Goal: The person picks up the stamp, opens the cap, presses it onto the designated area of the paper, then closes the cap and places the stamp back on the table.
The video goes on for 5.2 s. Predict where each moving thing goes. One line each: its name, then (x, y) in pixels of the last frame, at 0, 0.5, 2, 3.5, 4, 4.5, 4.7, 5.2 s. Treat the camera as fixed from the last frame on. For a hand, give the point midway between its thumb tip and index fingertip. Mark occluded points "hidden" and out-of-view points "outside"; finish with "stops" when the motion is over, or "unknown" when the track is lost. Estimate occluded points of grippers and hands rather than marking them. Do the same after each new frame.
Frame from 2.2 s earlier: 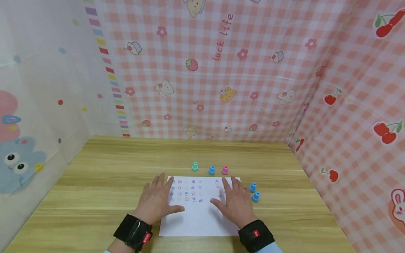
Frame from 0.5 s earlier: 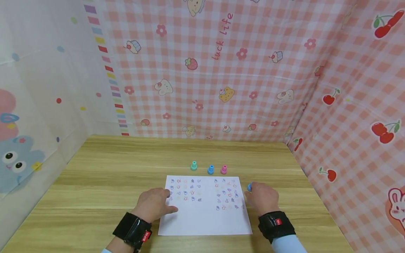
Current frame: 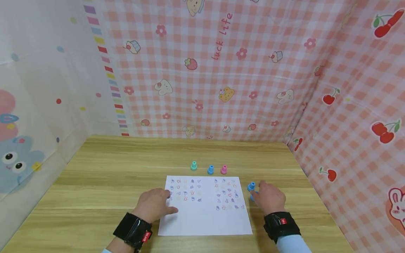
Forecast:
small blue stamp: (252, 198) (255, 195) (242, 192) (211, 197) (200, 198) (196, 200) stops
blue stamp cap: hidden hidden hidden (207, 198) (195, 201) (191, 202) stops
left hand: (174, 202) (175, 202) (177, 204) (186, 202) (190, 201) (193, 202) stops
right hand: (252, 187) (251, 194) (238, 190) (208, 193) (198, 194) (193, 195) stops

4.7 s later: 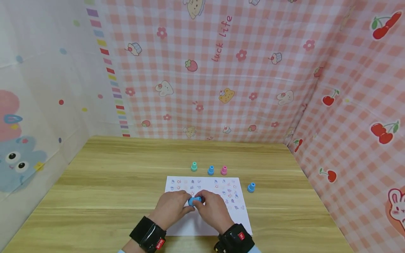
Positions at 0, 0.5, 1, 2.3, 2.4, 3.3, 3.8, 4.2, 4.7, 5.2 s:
blue stamp cap: (190, 202) (191, 203) (191, 201) (183, 193) (183, 193) (183, 194) stops
left hand: (193, 203) (193, 204) (193, 203) (185, 194) stops
right hand: (193, 196) (193, 198) (194, 195) (199, 196) (199, 197) (199, 203) (199, 203) (199, 203) (200, 201) (199, 191)

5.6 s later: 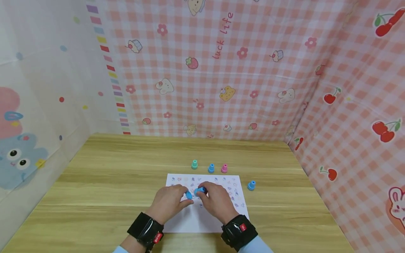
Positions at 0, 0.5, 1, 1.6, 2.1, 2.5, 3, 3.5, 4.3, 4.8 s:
blue stamp cap: (189, 195) (190, 194) (190, 192) (189, 192) (189, 193) (189, 194) (189, 195) (189, 194) (194, 195) (199, 193)

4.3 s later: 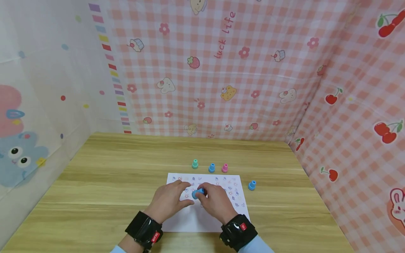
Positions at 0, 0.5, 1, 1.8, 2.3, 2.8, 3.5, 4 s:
small blue stamp: (199, 193) (204, 190) (212, 189) (247, 194) (257, 199) (261, 200) hidden hidden
blue stamp cap: (194, 195) (200, 193) (208, 191) (245, 196) hidden hidden hidden hidden
right hand: (195, 190) (200, 187) (208, 186) (244, 193) (256, 196) (261, 198) (256, 185) (249, 180)

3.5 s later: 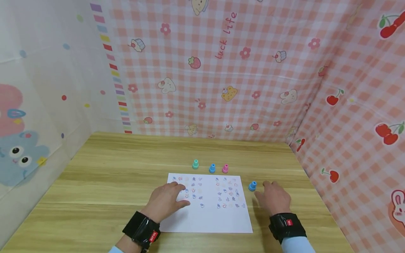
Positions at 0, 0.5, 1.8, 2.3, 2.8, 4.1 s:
small blue stamp: (252, 186) (252, 185) (239, 184) (231, 184) (220, 187) (198, 193)
blue stamp cap: (252, 189) (251, 188) (237, 185) (227, 185) (216, 188) (193, 195)
left hand: (187, 193) (188, 194) (189, 194) (190, 194) (192, 194) (196, 197)
right hand: (257, 186) (249, 180) (238, 181) (228, 183) (217, 185) (196, 190)

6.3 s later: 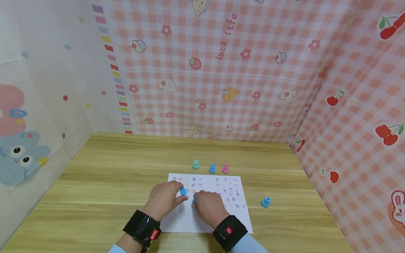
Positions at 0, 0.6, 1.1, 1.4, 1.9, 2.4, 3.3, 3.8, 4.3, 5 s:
small blue stamp: (194, 202) (193, 203) (193, 203) (194, 201) (196, 197) (200, 190) (194, 188) (194, 188) (194, 190) (201, 192)
blue stamp cap: (184, 192) (184, 192) (184, 192) (183, 192) (183, 191) (186, 192) (189, 191) (189, 190) (190, 193) (197, 194)
right hand: (194, 198) (193, 200) (193, 200) (194, 199) (196, 193) (198, 186) (192, 186) (191, 185) (191, 187) (198, 189)

